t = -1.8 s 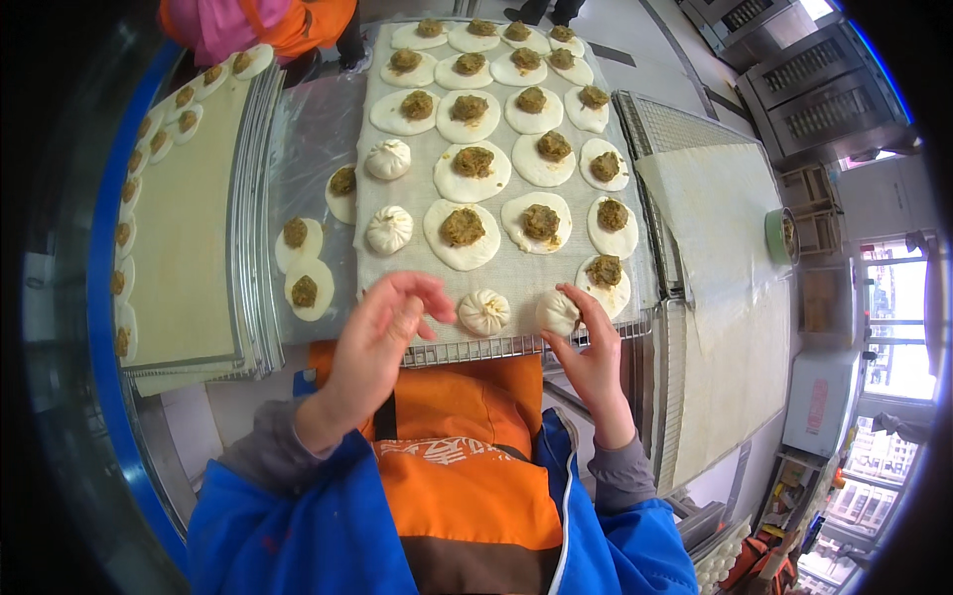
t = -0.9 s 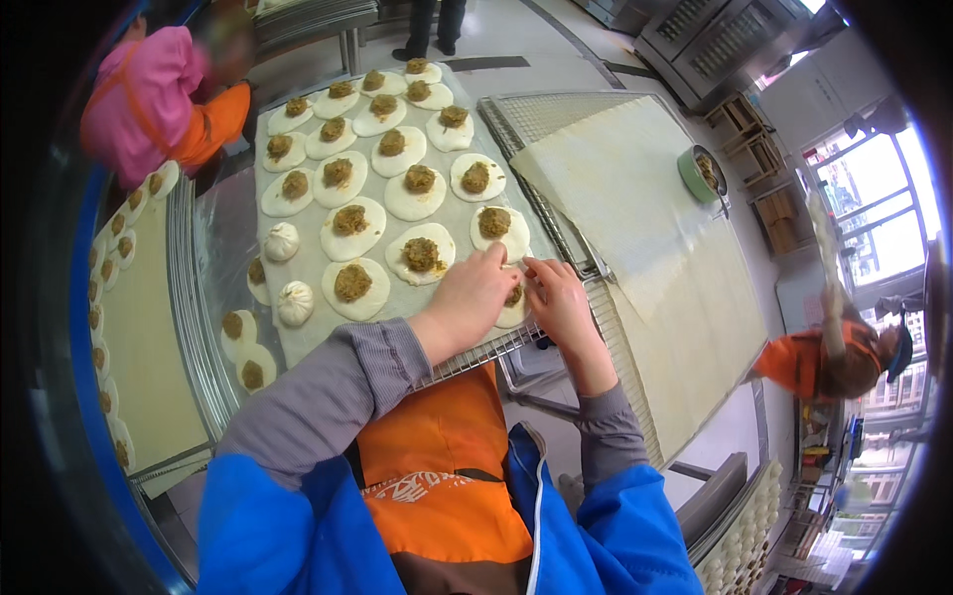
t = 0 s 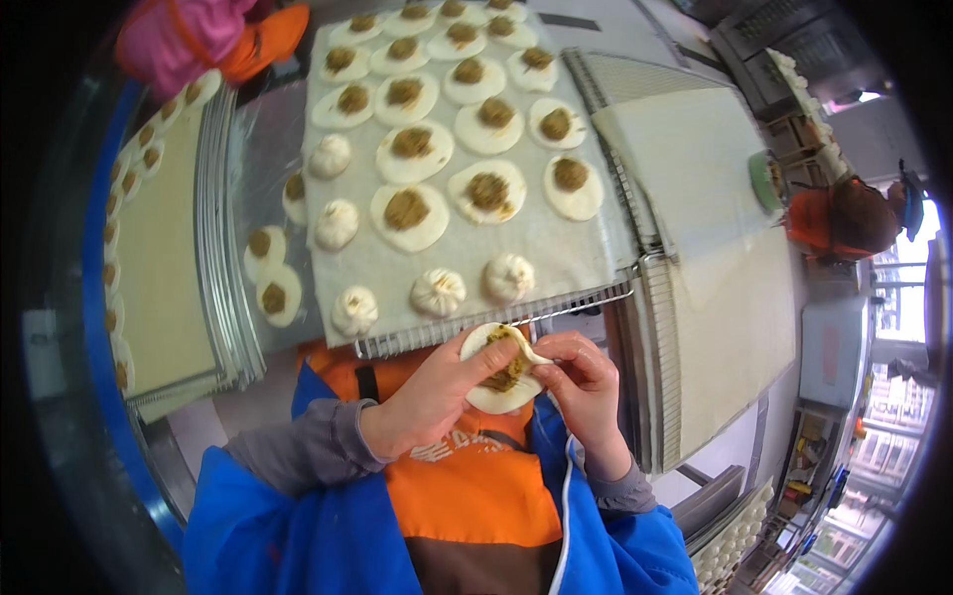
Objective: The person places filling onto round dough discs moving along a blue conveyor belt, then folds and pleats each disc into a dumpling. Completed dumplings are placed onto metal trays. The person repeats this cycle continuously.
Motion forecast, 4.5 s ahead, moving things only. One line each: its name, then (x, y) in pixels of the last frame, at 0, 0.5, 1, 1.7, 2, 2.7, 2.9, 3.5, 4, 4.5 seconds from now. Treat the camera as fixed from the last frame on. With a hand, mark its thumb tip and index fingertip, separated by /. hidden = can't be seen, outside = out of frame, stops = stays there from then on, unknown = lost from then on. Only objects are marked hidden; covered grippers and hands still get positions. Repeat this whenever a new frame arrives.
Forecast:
filled dough dumpling: (500, 367) (464, 389) (457, 407) (444, 396) (441, 405) (439, 396) (436, 396) (425, 394) (411, 387) (402, 393)
left hand: (516, 351)/(526, 343) (473, 389)/(476, 371) (468, 411)/(470, 396) (451, 392)/(468, 376) (448, 401)/(464, 390) (437, 387)/(453, 354) (440, 397)/(454, 359) (421, 395)/(438, 356) (391, 350)/(432, 350) (383, 356)/(433, 355)
right hand: (534, 365)/(536, 353) (488, 385)/(487, 368) (475, 406)/(470, 384) (471, 398)/(464, 381) (470, 403)/(455, 389) (460, 392)/(451, 370) (461, 395)/(451, 373) (446, 397)/(429, 379) (435, 387)/(418, 374) (430, 394)/(413, 381)

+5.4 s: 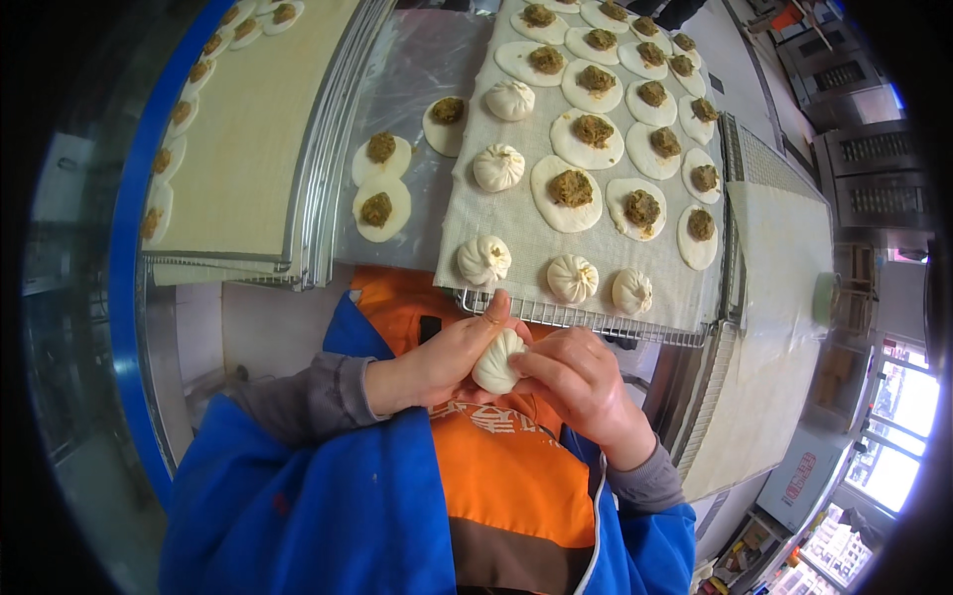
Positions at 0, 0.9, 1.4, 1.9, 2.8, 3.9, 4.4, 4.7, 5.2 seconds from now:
filled dough dumpling: (499, 361) (521, 297) (535, 306) (545, 376) hidden hidden hidden hidden hidden
dough disc with filling: hidden hidden hidden hidden (97, 226) (143, 371) (161, 439) (115, 370) (245, 71)
dough disc with filling: hidden hidden hidden hidden (116, 85) (143, 178) (142, 108) outside (332, 6)
left hand: (501, 290)/(526, 359) (496, 235)/(540, 275) (501, 245)/(557, 279) (531, 321)/(575, 299) (125, 258)/(130, 244) (140, 374)/(139, 370) (159, 440)/(151, 428) (104, 374)/(107, 354) (255, 49)/(261, 50)
right hand: (526, 378)/(527, 363) (595, 197)/(598, 195) (566, 314)/(569, 299) (538, 406)/(567, 338) (557, 58)/(527, 9) (153, 179)/(161, 159) (168, 100)/(176, 84) outside outside

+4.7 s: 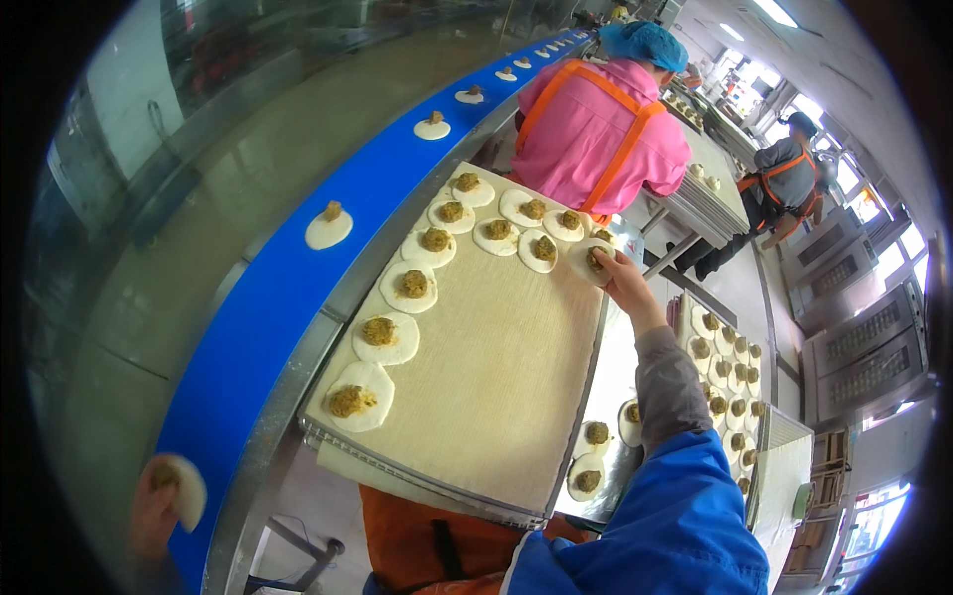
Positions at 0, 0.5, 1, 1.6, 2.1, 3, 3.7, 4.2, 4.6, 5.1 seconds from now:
dough disc with filling: (179, 491) (494, 287) (485, 268) stops
dough disc with filling: (432, 126) (432, 126) (432, 126) (294, 283) (238, 359) (184, 438) (584, 318) stops
dough disc with filling: (471, 95) (471, 95) (471, 95) (372, 184) (324, 241) (537, 285) (529, 289) stops
dough disc with filling: hidden hidden hidden hidden hidden (459, 113) (459, 113) (459, 113) (213, 347) (172, 421)
dough disc with filling: hidden hidden hidden hidden hidden (493, 84) (493, 84) (493, 84) (360, 195) (319, 253)
left hand: (167, 494)/(168, 462) (516, 273)/(502, 266) (388, 208)/(384, 204) (307, 271)/(308, 263) (236, 364)/(229, 345) (167, 447)/(179, 423) (583, 323)/(580, 302) (322, 253)/(312, 233) (245, 350)/(242, 337) (202, 439)/(192, 421)
right hand: (595, 251)/(590, 251) (606, 266)/(613, 248) (480, 207)/(470, 188) (391, 174)/(375, 169) (321, 236)/(341, 220) (538, 283)/(538, 275) (589, 315)/(588, 313) (552, 274)/(546, 242) (379, 198)/(357, 176) (310, 242)/(320, 215)

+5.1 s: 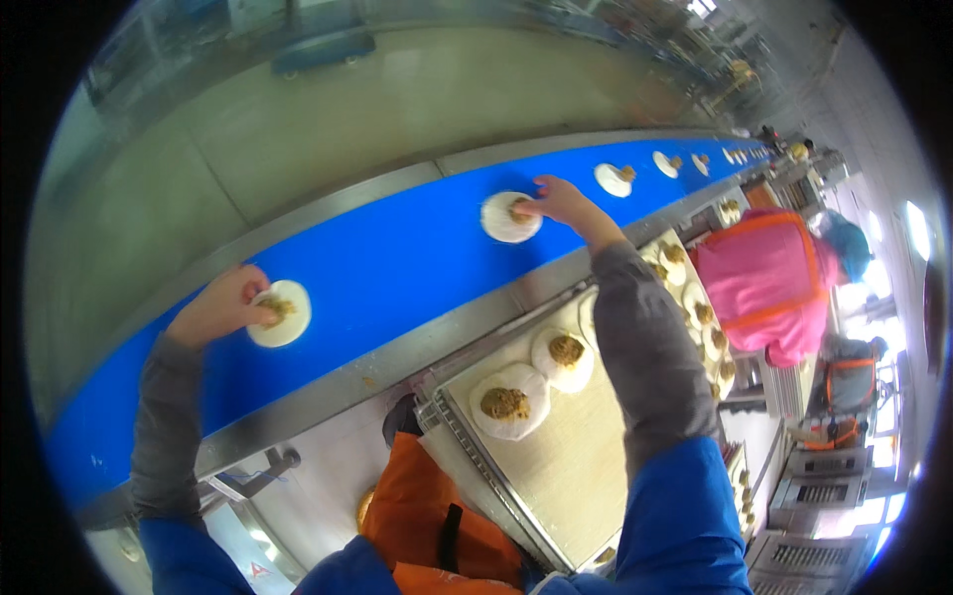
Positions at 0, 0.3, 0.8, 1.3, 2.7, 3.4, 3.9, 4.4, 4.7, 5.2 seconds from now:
dough disc with filling: (278, 312) (230, 360) (518, 493) (598, 415) (590, 406) stops
dough disc with filling: (511, 217) (451, 228) (643, 374) (625, 364) hidden (631, 366) stops
dough disc with filling: (666, 164) (666, 164) (666, 164) (666, 164) (310, 284) (428, 472) (620, 429) (647, 406) stops
dough disc with filling: (700, 164) (700, 164) (700, 164) (700, 164) (506, 216) (524, 456) (536, 464) stops
dough disc with filling: hidden hidden hidden hidden (650, 194) (650, 194) (650, 194) (650, 194) (463, 238) (334, 285)
dough disc with filling: hidden hidden hidden hidden (683, 196) (683, 196) (683, 196) (683, 196) (683, 196) (475, 236)
left hand: (267, 322)/(262, 292) (219, 364)/(217, 332) (458, 470)/(477, 417) (600, 405)/(608, 383) (299, 286)/(302, 267) (407, 498)/(443, 455) (642, 452)/(642, 423) (590, 282)/(595, 257) (465, 236)/(467, 218) (330, 291)/(323, 247)
right hand: (511, 202)/(529, 182) (439, 242)/(459, 203) (649, 362)/(643, 343) (615, 358)/(631, 339) (500, 212)/(516, 205) (528, 476)/(527, 430) (644, 443)/(642, 416) (672, 397)/(681, 383) (590, 238)/(594, 208) (489, 226)/(484, 209)

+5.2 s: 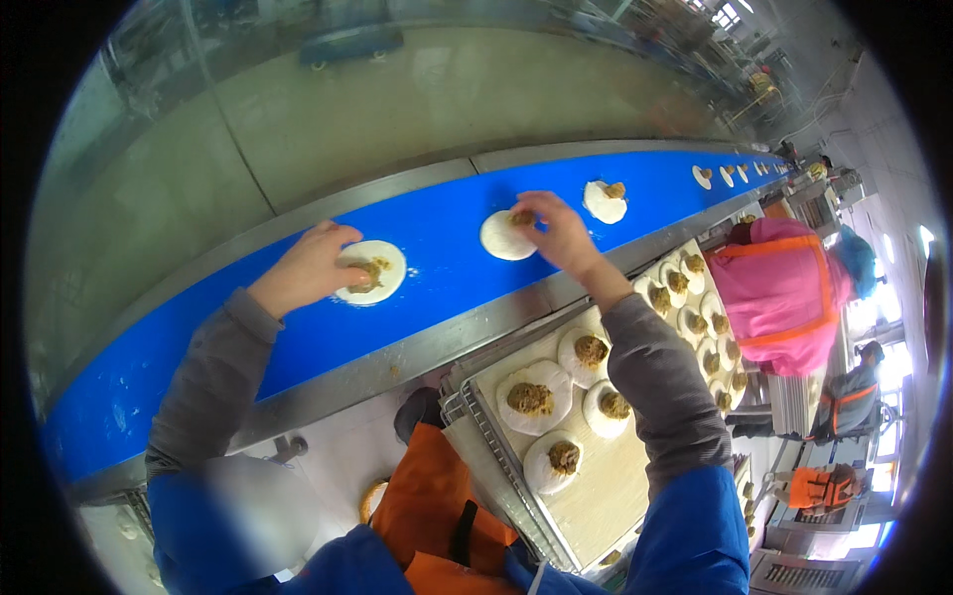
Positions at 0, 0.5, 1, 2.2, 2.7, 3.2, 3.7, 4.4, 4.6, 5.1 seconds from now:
dough disc with filling: (368, 272) (247, 321) (474, 487) (636, 442) stops
dough disc with filling: (509, 234) (411, 275) (671, 452) (680, 456) stops
dough disc with filling: (701, 177) (701, 177) (701, 177) (521, 223) (416, 255) (300, 301) (257, 392) (595, 492) (592, 490) (579, 499)
dough disc with filling: (727, 176) (727, 176) (727, 176) (727, 176) (576, 216) (486, 236) (430, 322) (645, 477) (650, 482) (654, 486)
left hand: (360, 278)/(355, 235) (246, 338)/(249, 300) (443, 484)/(466, 436) (513, 233)/(513, 207) (414, 268)/(414, 245) (289, 299)/(287, 267) (232, 383)/(254, 350) (587, 500)/(610, 470) (585, 490)/(597, 465) (589, 367)/(588, 331)
right hand: (520, 225)/(516, 209) (397, 277)/(403, 263) (661, 455)/(661, 425) (650, 254)/(656, 229) (579, 188)/(587, 179) (497, 235)/(506, 218) (401, 340)/(401, 306) (638, 481)/(659, 455) (643, 484)/(666, 456) (668, 329)/(672, 301)

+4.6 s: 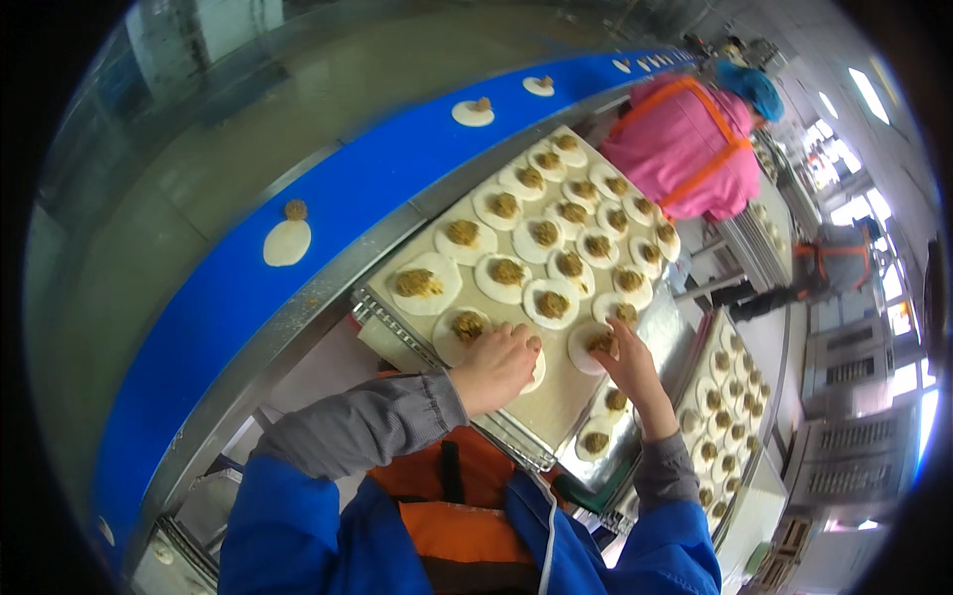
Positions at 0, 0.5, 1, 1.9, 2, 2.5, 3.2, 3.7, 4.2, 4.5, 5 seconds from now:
filled dough dumpling: hidden hidden hidden hidden hidden hidden (692, 552) (692, 552) (692, 552) (688, 548) (671, 540)
dough disc with filling: (529, 366) (504, 369) stops
dough disc with filling: (474, 112) (474, 112) (364, 172) (215, 302) (210, 308) (310, 378) (552, 352) stops
dough disc with filling: (539, 85) (539, 85) (460, 123) (344, 189) (355, 190) (549, 417) (557, 417) stops
cloth-lined wire tray: (719, 416) (719, 416) (719, 416) (719, 416) (719, 416) (719, 416) (719, 416) (719, 416) (719, 416) (719, 416) (695, 453)
left hand: (524, 369)/(527, 343) (456, 242)/(450, 217) (379, 187)/(378, 170) (211, 313)/(209, 292) (207, 319)/(205, 298) (296, 375)/(310, 345) (538, 355)/(557, 326) (572, 440)/(584, 414) (604, 478)/(609, 466) (590, 479)/(595, 466) (598, 462)/(597, 461)
right hand: (593, 354)/(607, 321) (543, 198)/(540, 174) (477, 125)/(465, 114) (343, 206)/(352, 181) (356, 207)/(363, 182) (548, 428)/(554, 391) (619, 489)/(625, 471) (680, 530)/(685, 519) (693, 556)/(695, 551) (679, 556)/(699, 541) (687, 547)/(688, 544)

